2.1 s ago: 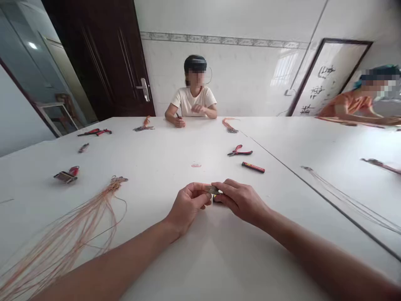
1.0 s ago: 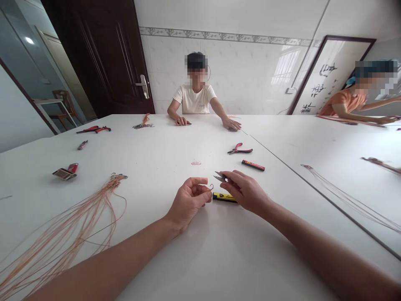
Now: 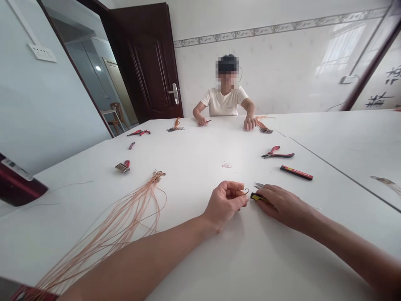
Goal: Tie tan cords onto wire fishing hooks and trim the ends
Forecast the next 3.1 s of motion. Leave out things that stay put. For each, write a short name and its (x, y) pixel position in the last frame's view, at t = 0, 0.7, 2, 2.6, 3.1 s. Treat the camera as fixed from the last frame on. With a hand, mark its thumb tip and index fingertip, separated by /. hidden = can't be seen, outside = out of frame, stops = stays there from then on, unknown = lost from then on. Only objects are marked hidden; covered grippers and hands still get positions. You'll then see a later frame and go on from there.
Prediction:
yellow and black lighter: (261, 199) (269, 190) (262, 199) (261, 194) (272, 197)
right hand: (259, 199)/(259, 201) (260, 190)/(263, 198) (259, 188)/(266, 207) (254, 196)/(261, 200) (256, 194)/(258, 201)

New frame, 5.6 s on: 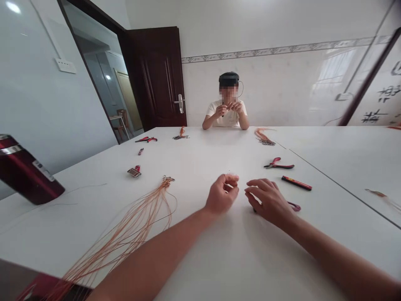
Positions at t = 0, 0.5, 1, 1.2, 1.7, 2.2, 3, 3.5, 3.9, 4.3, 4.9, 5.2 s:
pink-handled thread snips: (291, 205) (291, 205) (291, 205) (291, 205) (291, 205) (291, 205) (291, 205) (291, 205) (273, 192) (276, 182) (260, 193) (257, 192)
fishing hook with tan cord: hidden hidden hidden (160, 168) (208, 163) (252, 192) (250, 194) stops
right hand: (251, 193)/(247, 193) (260, 195)/(256, 194) (260, 194)/(256, 195) (260, 195)/(256, 195) (259, 193)/(254, 193) (256, 192)/(252, 192) (256, 196)/(254, 189) (265, 192)/(260, 188) (273, 194)/(273, 196) (274, 186)/(271, 184) (255, 199)/(248, 190) (257, 196)/(249, 192)

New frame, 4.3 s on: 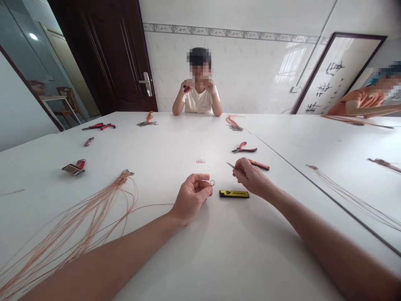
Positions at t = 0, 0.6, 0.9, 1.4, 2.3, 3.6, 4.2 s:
pink-handled thread snips: (237, 169) (219, 185) (217, 183) (236, 176) hidden (243, 177) (243, 177)
yellow and black lighter: (234, 194) (234, 194) (234, 194) (234, 194) (229, 185) (223, 191) (224, 187)
right hand: (236, 173)/(234, 171) (217, 189)/(212, 181) (219, 186)/(213, 182) (232, 176)/(232, 175) (226, 185)/(230, 188) (220, 181)/(228, 198) (218, 187)/(228, 193)

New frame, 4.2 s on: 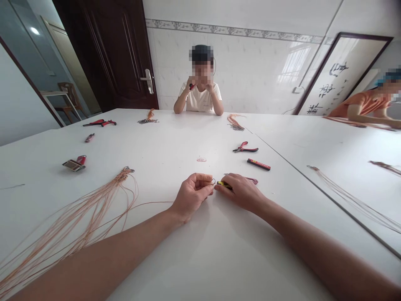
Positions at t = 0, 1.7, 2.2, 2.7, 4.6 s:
left hand: (214, 187)/(212, 181) (218, 190)/(217, 183) (221, 191)/(220, 186) (221, 196)/(221, 191) unknown

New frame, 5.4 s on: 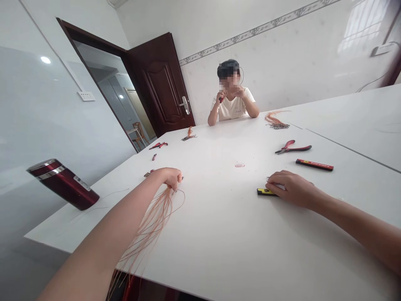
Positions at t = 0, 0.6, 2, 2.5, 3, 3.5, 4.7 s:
fishing hook with tan cord: (181, 178) (178, 178) (167, 100) (243, 173) (241, 181) (245, 182) (244, 182)
left hand: (175, 192)/(180, 184) (174, 189)/(181, 180) (156, 81)/(153, 74) (242, 172)/(238, 162) (241, 179)/(238, 172) (246, 185)/(244, 178) (242, 183)/(240, 175)
right hand: (268, 185)/(272, 191) (268, 185)/(274, 192) (142, 282)/(140, 248) (248, 170)/(246, 170) (244, 181)/(242, 180) (247, 181)/(245, 176) (249, 181)/(251, 187)

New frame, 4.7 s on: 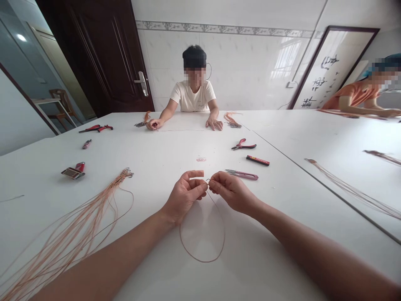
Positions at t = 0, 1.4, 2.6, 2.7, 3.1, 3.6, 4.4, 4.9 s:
pink-handled thread snips: (242, 175) (242, 175) (242, 175) (242, 175) (242, 175) (242, 175) (235, 174) (234, 163)
yellow and black lighter: hidden (221, 171) (215, 187) (215, 187) (214, 187) (216, 180) (227, 183) (227, 183)
fishing hook with tan cord: (207, 182) (201, 177) (205, 181) stops
right hand: (213, 181)/(214, 187) (218, 173)/(219, 179) (212, 177)/(218, 197) (212, 178)/(218, 196) (213, 180)/(216, 196) (216, 174)/(219, 188) (240, 174)/(239, 179) (234, 167)/(231, 168)

